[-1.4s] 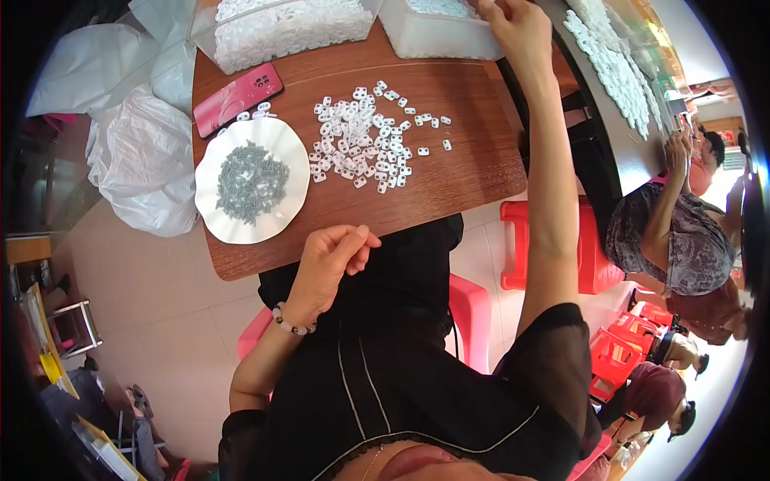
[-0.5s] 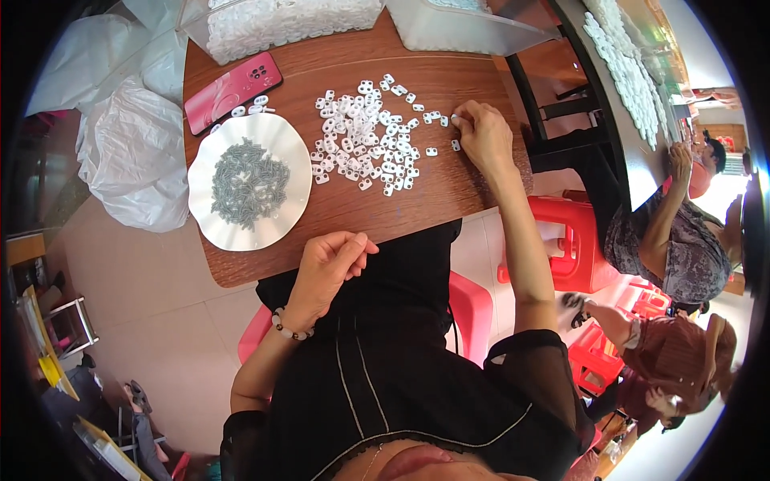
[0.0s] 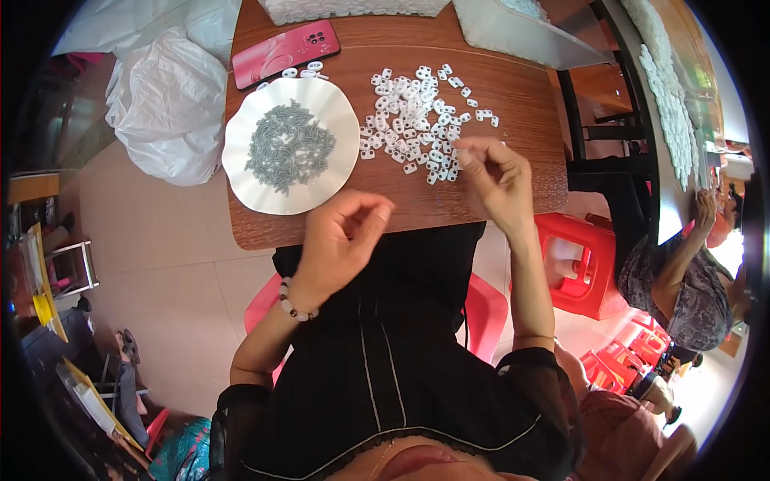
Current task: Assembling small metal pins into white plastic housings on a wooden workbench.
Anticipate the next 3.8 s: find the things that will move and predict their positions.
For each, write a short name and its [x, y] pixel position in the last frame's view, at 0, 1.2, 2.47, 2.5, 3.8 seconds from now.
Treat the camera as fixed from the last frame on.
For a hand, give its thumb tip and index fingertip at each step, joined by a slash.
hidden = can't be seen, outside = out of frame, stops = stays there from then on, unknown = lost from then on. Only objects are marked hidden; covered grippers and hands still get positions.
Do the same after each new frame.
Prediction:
small white two-hole plastic insert: [458, 148] hidden [420, 188] [422, 189] [418, 205]
small metal pin: hidden hidden [397, 188] [400, 189] [411, 205]
left hand: [385, 211]/[386, 210] [301, 148]/[306, 148] [392, 187]/[390, 188] [394, 189]/[392, 190] [408, 204]/[407, 205]
right hand: [463, 156]/[459, 150] [321, 148]/[321, 136] [415, 196]/[412, 183] [418, 196]/[416, 182] [426, 207]/[425, 203]

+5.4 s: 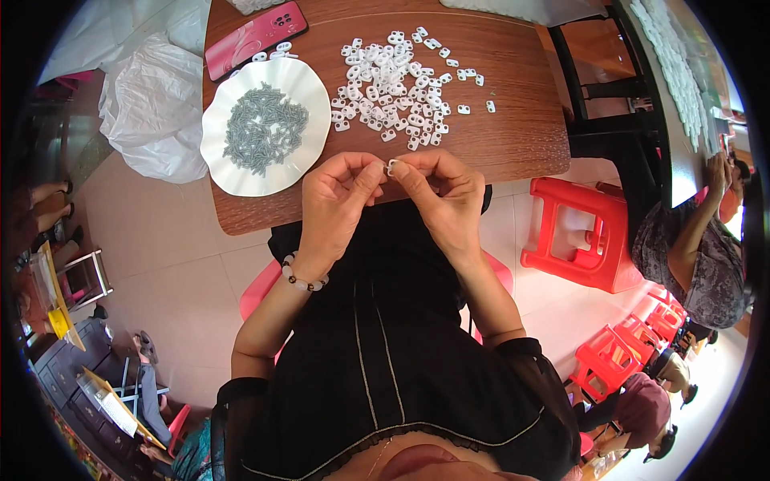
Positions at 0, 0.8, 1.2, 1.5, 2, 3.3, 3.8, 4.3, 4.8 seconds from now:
small white two-hole plastic insert: [392, 166] [393, 172] [367, 169] [365, 168] [366, 174] [397, 180] stops
small metal pin: [386, 167] hidden hidden hidden hidden [389, 183] stops
left hand: [377, 166]/[382, 165] [383, 166]/[386, 167] [352, 154]/[355, 154] [352, 155]/[361, 153] [355, 163]/[361, 161] [379, 182]/[382, 187] stops
right hand: [400, 169]/[399, 164] [402, 172]/[394, 161] [373, 166]/[364, 151] [372, 164]/[362, 149] [374, 172]/[364, 157] [406, 176]/[405, 179] stops

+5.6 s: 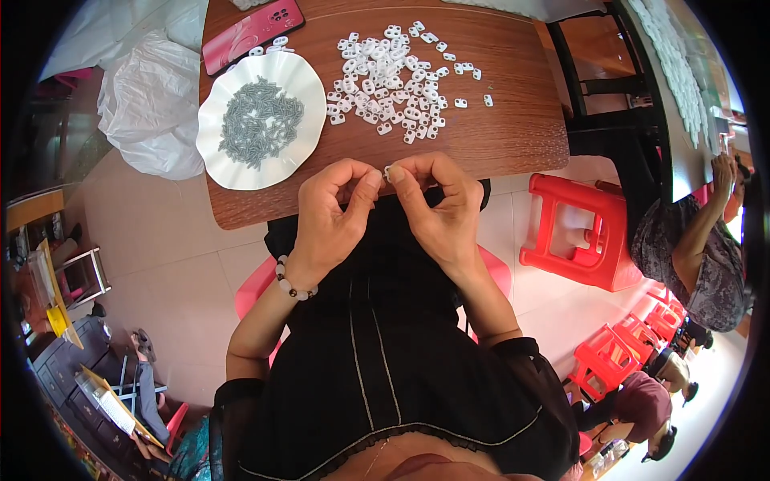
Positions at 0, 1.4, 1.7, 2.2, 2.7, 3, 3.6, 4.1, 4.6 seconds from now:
small white two-hole plastic insert: [387, 173] [385, 175] [384, 178] [385, 173] [386, 170] [407, 180] [480, 177] [456, 70] hidden
left hand: [378, 176]/[377, 182] [375, 177]/[375, 182] [374, 178]/[374, 184] [376, 176]/[377, 185] [373, 173]/[374, 182] [305, 136]/[304, 136] [264, 136]/[273, 143] [248, 177]/[258, 183] [244, 186]/[252, 190]
right hand: [399, 170]/[400, 169] [394, 174]/[398, 174] [393, 176]/[396, 175] [394, 170]/[394, 173] [396, 167]/[394, 169] [415, 175]/[412, 177] [490, 173]/[484, 163] [462, 79]/[469, 73] [395, 75]/[394, 52]

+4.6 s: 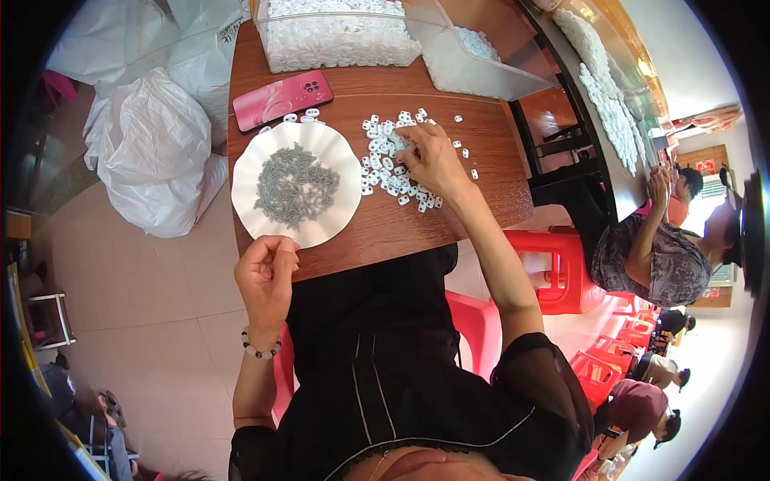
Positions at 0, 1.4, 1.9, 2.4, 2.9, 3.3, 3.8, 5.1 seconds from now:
small white two-hole plastic insert: hidden [407, 152] [407, 149] [405, 146] [404, 149] [406, 164] [394, 234] [393, 240]
left hand: [288, 244]/[294, 248] [342, 243]/[344, 246] [341, 237]/[343, 240] [341, 235]/[343, 239] [347, 235]/[348, 240] [350, 237]/[352, 243] [372, 243]/[375, 249] [384, 241]/[385, 252]
right hand: [403, 154]/[403, 134] [409, 155]/[406, 146] [414, 152]/[409, 146] [408, 144]/[409, 147] [411, 150]/[409, 145] [410, 164]/[407, 163] [401, 233]/[396, 232] [399, 240]/[396, 243]

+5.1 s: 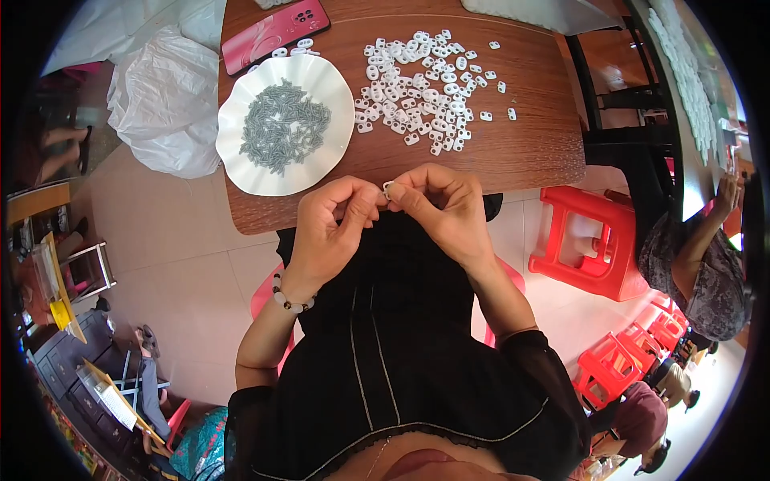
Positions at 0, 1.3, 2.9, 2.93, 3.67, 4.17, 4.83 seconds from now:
small white two-hole plastic insert: [389, 190] [384, 190] [427, 176] [426, 177] [445, 181] [445, 175] [423, 172]
small metal pin: [383, 192] [379, 192] [414, 176] [414, 178] [434, 181] [434, 173] hidden
white oval plastic housing: hidden hidden hidden hidden [380, 69] [390, 155] [379, 175]
left hand: [375, 191]/[380, 203] [374, 191]/[373, 201] [358, 76]/[361, 65] [361, 68]/[364, 58] [381, 78]/[372, 69] [382, 153]/[393, 141] [372, 175]/[382, 154]
right hand: [396, 190]/[393, 193] [389, 193]/[396, 200] [430, 176]/[430, 187] [432, 177]/[431, 188] [451, 181]/[448, 190] [454, 175]/[446, 179] [430, 174]/[421, 173]

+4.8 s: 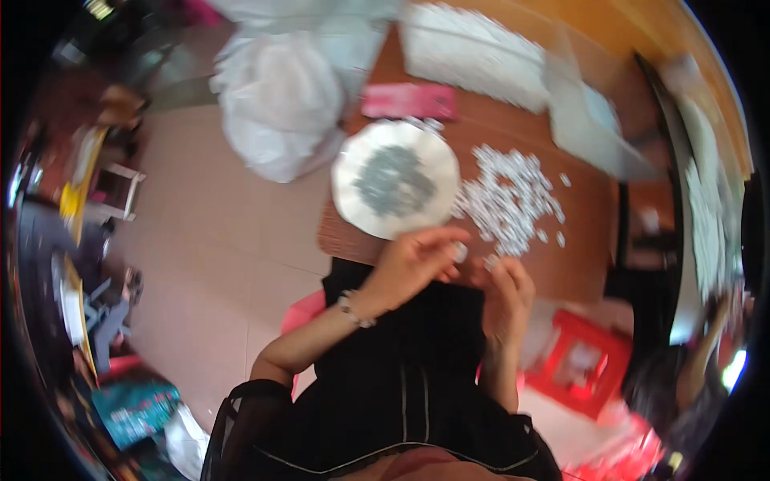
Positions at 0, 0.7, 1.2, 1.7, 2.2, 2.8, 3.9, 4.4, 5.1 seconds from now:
small white two-hole plastic insert: [491, 262] [491, 264] [494, 275] [496, 273] [493, 278] [481, 285] [480, 283] stops
white oval plastic housing: [460, 253] [467, 270] [472, 283] [474, 281] [469, 274] [462, 275] hidden [461, 275] [462, 278]
left hand: [456, 251]/[466, 238] [462, 268]/[469, 264] [470, 277]/[475, 280] [471, 277]/[478, 277] [458, 271]/[466, 271] [453, 268]/[462, 274] unknown
right hand: [496, 265]/[489, 262] [498, 267]/[490, 266] [503, 276]/[495, 278] [503, 275]/[496, 276] [500, 280]/[493, 282] [486, 286]/[484, 294] [485, 283]/[486, 293] [484, 283]/[483, 292] [478, 287]/[478, 292]

